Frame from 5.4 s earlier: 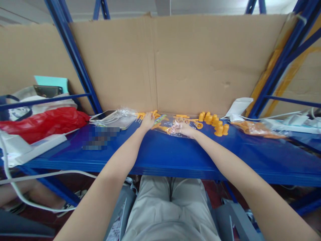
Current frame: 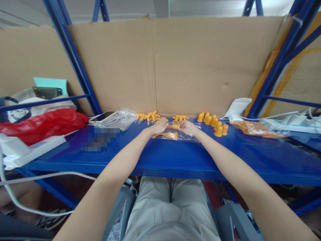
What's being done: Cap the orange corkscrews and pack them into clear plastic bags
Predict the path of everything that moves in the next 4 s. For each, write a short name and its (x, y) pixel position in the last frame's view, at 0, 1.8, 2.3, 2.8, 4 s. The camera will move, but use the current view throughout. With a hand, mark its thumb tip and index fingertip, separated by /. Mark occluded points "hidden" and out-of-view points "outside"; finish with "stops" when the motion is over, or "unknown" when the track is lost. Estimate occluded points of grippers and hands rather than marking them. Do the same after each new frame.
orange corkscrew: (174, 127) hidden (163, 126) stops
orange corkscrew: hidden (187, 123) (188, 125) (190, 128) (180, 128)
right hand: (178, 129)/(178, 128) (187, 127)/(184, 123) (191, 127)/(187, 125) (196, 127)/(190, 126) (187, 129)/(184, 131)

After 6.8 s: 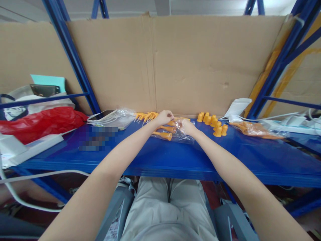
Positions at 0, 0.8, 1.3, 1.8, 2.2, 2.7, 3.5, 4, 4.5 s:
left hand: (172, 118)/(173, 119) (160, 121)/(164, 122) (158, 121)/(161, 123) (163, 125)/(167, 122) (163, 125)/(167, 122) (163, 125)/(165, 121) (164, 127)/(165, 128) stops
right hand: (179, 126)/(174, 127) (178, 129)/(171, 125) (179, 128)/(178, 132) (173, 130)/(175, 133) (175, 132)/(171, 126) (176, 129)/(173, 124) (174, 133)/(169, 130) (173, 132)/(169, 127) (179, 128)/(175, 127)

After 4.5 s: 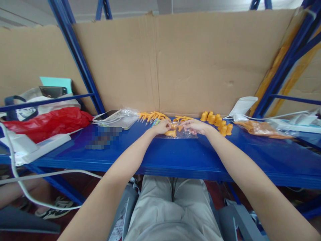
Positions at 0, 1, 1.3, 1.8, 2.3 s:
orange corkscrew: (187, 118) (183, 119) (201, 111) (195, 129) (185, 128)
left hand: (169, 127)/(169, 129) (169, 127)/(169, 129) (168, 126)/(169, 128) (163, 120)/(164, 123) (162, 120)/(163, 123)
right hand: (183, 128)/(179, 126) (187, 119)/(184, 118) (198, 108)/(203, 108) (198, 131)/(199, 130) (186, 131)/(185, 132)

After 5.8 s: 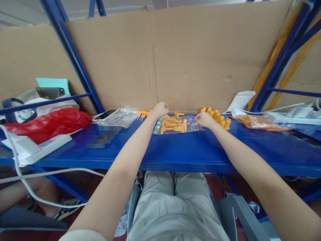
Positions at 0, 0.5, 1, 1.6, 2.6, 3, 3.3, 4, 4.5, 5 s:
orange corkscrew: (178, 115) (182, 114) (181, 114) (189, 107) (203, 106) (199, 117) (191, 118) hidden hidden hidden
left hand: (166, 109)/(167, 109) (182, 115)/(179, 116) (178, 120)/(178, 118) (183, 107)/(188, 102) (196, 106)/(202, 105) (189, 119)/(192, 121) (189, 115)/(193, 116) (161, 122)/(159, 122) (165, 128)/(164, 129) (174, 119)/(167, 124)
right hand: (198, 121)/(194, 123) (195, 120)/(192, 121) (195, 120)/(192, 121) (199, 111)/(199, 106) (208, 111)/(207, 111) (208, 116)/(204, 117) (194, 122)/(193, 122) (184, 126)/(182, 125) (184, 123)/(181, 122) (186, 124)/(182, 122)

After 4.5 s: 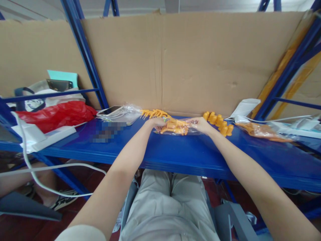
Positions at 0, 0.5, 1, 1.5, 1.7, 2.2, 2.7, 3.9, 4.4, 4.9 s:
left hand: (167, 129)/(166, 130) (176, 120)/(169, 125) (178, 121)/(168, 124) (177, 119)/(169, 123) (175, 117)/(168, 122) (180, 124)/(178, 125) (183, 122)/(181, 124) (181, 120)/(181, 119) (175, 115)/(178, 122) unknown
right hand: (187, 125)/(184, 124) (188, 127)/(185, 124) (189, 124)/(187, 122) (189, 125)/(197, 129) (190, 122)/(197, 127) (188, 124)/(196, 129) (186, 129)/(192, 131) (185, 129)/(189, 134) (186, 127)/(187, 130) (187, 129)/(186, 131)

